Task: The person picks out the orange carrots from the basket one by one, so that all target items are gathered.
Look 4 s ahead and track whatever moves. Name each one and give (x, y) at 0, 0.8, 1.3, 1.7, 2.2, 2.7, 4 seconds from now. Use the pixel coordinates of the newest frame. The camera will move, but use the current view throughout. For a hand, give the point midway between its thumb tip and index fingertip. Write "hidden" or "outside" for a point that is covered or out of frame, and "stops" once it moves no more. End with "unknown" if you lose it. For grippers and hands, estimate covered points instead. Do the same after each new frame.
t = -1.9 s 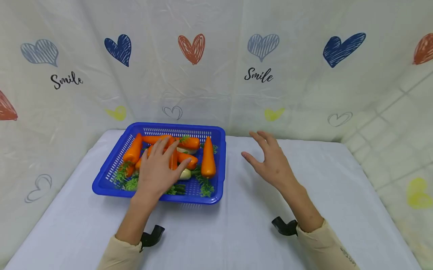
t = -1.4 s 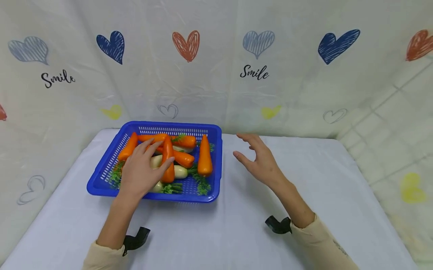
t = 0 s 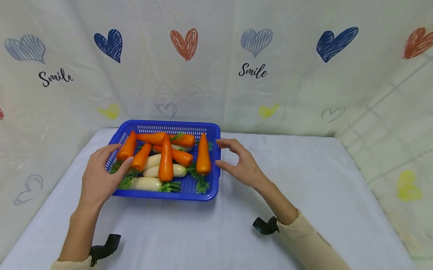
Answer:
orange carrot with green leaves: (204, 157) (204, 157) (204, 157) (204, 157) (202, 158) (201, 157) (203, 142)
left hand: (131, 153) (123, 157) (124, 159) stops
right hand: (222, 152) (213, 154) (208, 155) (205, 154) (199, 163) (198, 165) (204, 148)

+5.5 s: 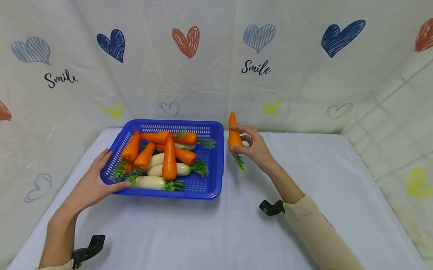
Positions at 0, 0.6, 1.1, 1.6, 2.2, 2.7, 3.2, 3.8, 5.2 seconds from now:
orange carrot with green leaves: (234, 136) (236, 141) (235, 145) (235, 149) (235, 148) (233, 150) stops
right hand: (236, 138) (239, 142) (239, 147) (239, 150) (244, 152) stops

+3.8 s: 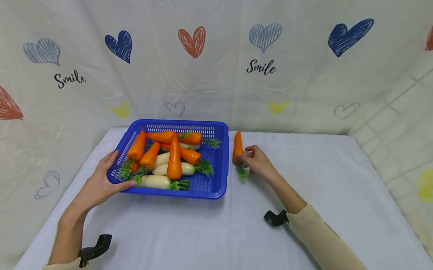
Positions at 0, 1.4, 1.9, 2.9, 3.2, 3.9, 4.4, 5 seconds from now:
right hand: (248, 153) (248, 152) (249, 149) (244, 137) (239, 139) (225, 143) (219, 146) (215, 146)

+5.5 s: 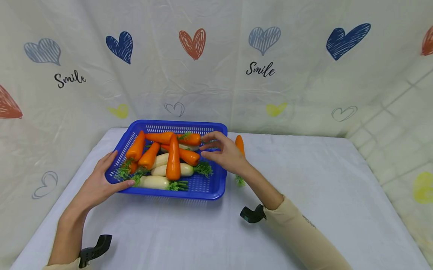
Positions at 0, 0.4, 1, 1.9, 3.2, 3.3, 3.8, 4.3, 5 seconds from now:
orange carrot with green leaves: (173, 159) (173, 159) (173, 159) (173, 159) (172, 159) (173, 159) (175, 154) (182, 142) (192, 136)
right hand: (207, 148) (201, 148) (192, 148) (184, 150) (175, 164) (174, 164) (175, 162) (180, 150) (192, 144)

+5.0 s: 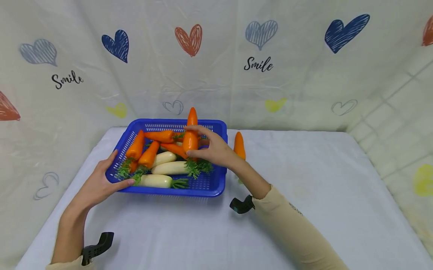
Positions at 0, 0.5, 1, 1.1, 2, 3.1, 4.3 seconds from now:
orange carrot with green leaves: (191, 134) (203, 132) (213, 130) (215, 131) (233, 132) (251, 137) (253, 148)
right hand: (191, 142) (204, 140) (215, 138) (217, 138) (237, 139) (256, 142) (259, 151)

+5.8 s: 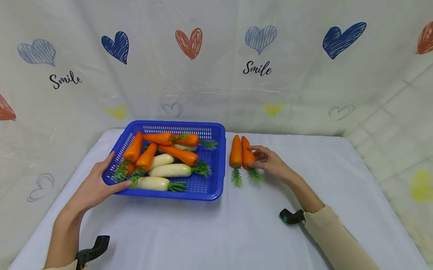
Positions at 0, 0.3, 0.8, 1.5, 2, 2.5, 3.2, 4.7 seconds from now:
right hand: (254, 156) (255, 154) (256, 154) (258, 151) (255, 145) (248, 143) (235, 143) (211, 141)

